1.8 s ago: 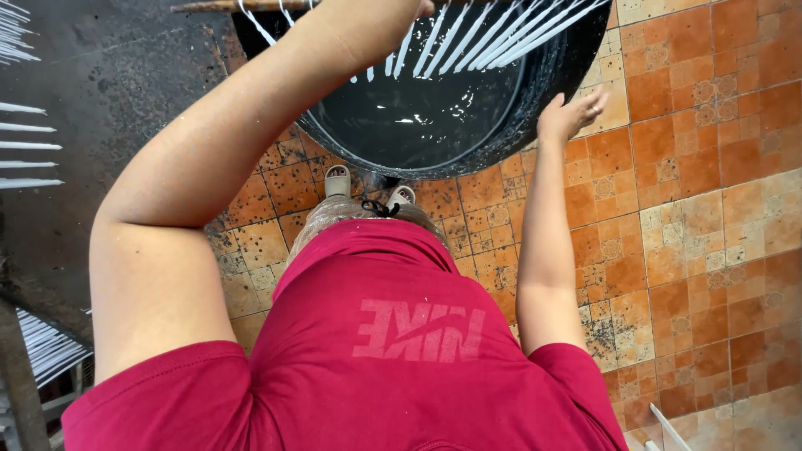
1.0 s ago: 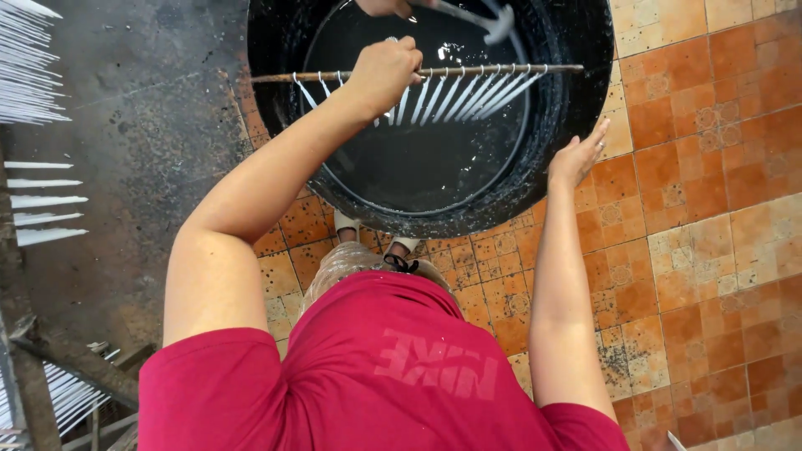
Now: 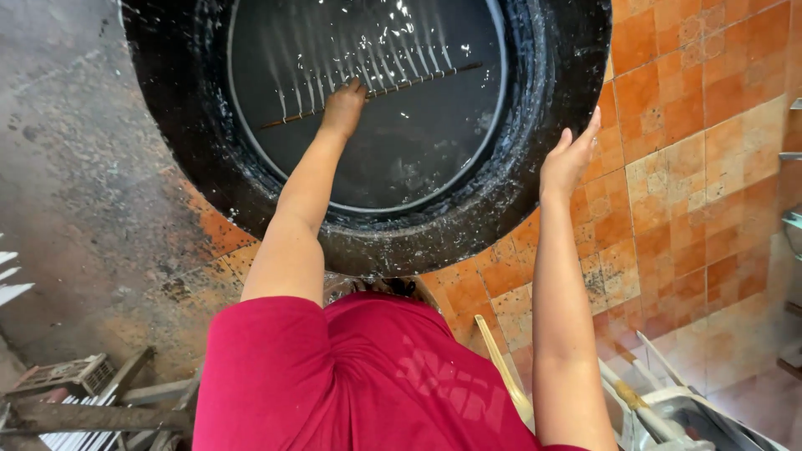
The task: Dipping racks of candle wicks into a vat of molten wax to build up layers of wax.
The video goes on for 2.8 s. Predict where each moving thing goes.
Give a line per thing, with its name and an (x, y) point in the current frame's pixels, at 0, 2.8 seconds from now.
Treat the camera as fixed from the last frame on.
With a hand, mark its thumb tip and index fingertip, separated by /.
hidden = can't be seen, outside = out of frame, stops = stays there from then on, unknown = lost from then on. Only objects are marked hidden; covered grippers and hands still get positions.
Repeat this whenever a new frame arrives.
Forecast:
wooden rod with hanging white candles: (371, 85) (412, 114)
left hand: (364, 100)/(363, 91) (405, 93)/(395, 95)
right hand: (571, 129)/(599, 109) (560, 130)/(542, 117)

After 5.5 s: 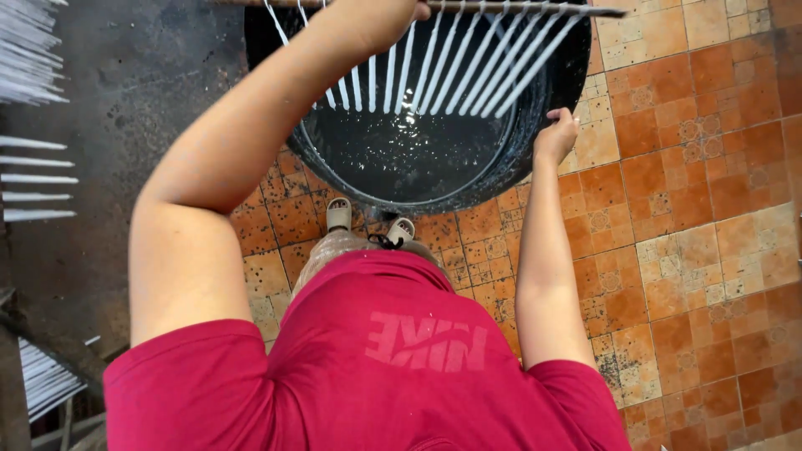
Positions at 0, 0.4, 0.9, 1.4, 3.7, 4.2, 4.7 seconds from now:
wooden rod with hanging white candles: (420, 48) (404, 27) (401, 94) (407, 80) hidden hidden (389, 15)
left hand: (420, 17)/(416, 17) (403, 30)/(397, 27) (386, 104)/(394, 100) (401, 87)/(396, 83) unknown

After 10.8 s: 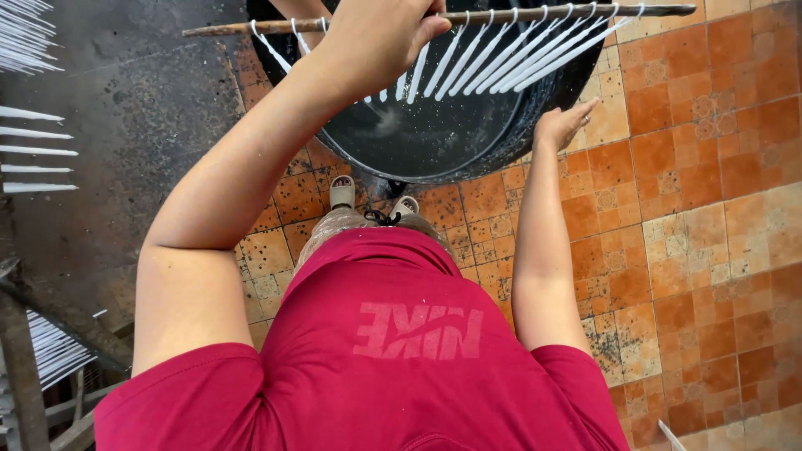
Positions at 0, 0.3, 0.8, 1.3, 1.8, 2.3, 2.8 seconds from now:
wooden rod with hanging white candles: (441, 48) (439, 58) (435, 58) (433, 57) (423, 68) (404, 68) (408, 51)
left hand: (445, 20)/(429, 22) (441, 39)/(427, 36) (438, 40)/(425, 37) (439, 37)/(425, 34) (423, 61)/(412, 55) (405, 65)/(397, 61) (406, 33)/(402, 32)
right hand: (562, 112)/(602, 98) (561, 113)/(599, 101) (561, 111)/(601, 99) (563, 110)/(601, 99) (565, 115)/(601, 104) (566, 115)/(602, 106) (571, 128)/(606, 120)

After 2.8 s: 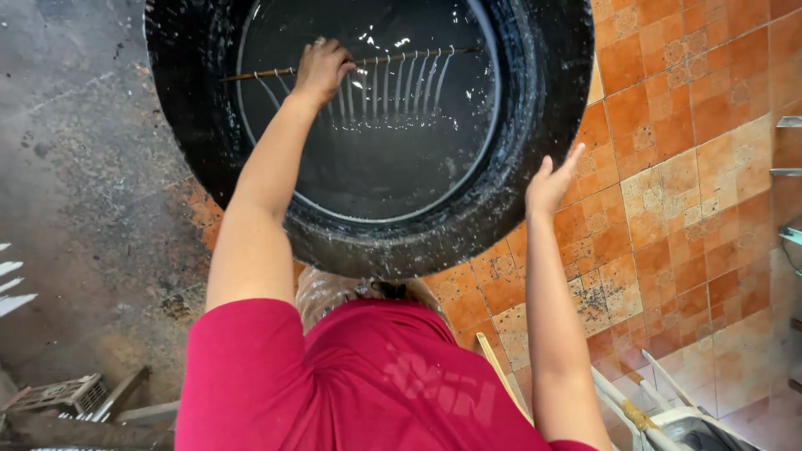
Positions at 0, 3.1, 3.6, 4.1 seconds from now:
wooden rod with hanging white candles: (361, 80) hidden hidden (394, 90)
right hand: (549, 157)/(585, 146) (537, 107)/(579, 92) (535, 116)/(578, 99) (536, 129)/(573, 110)

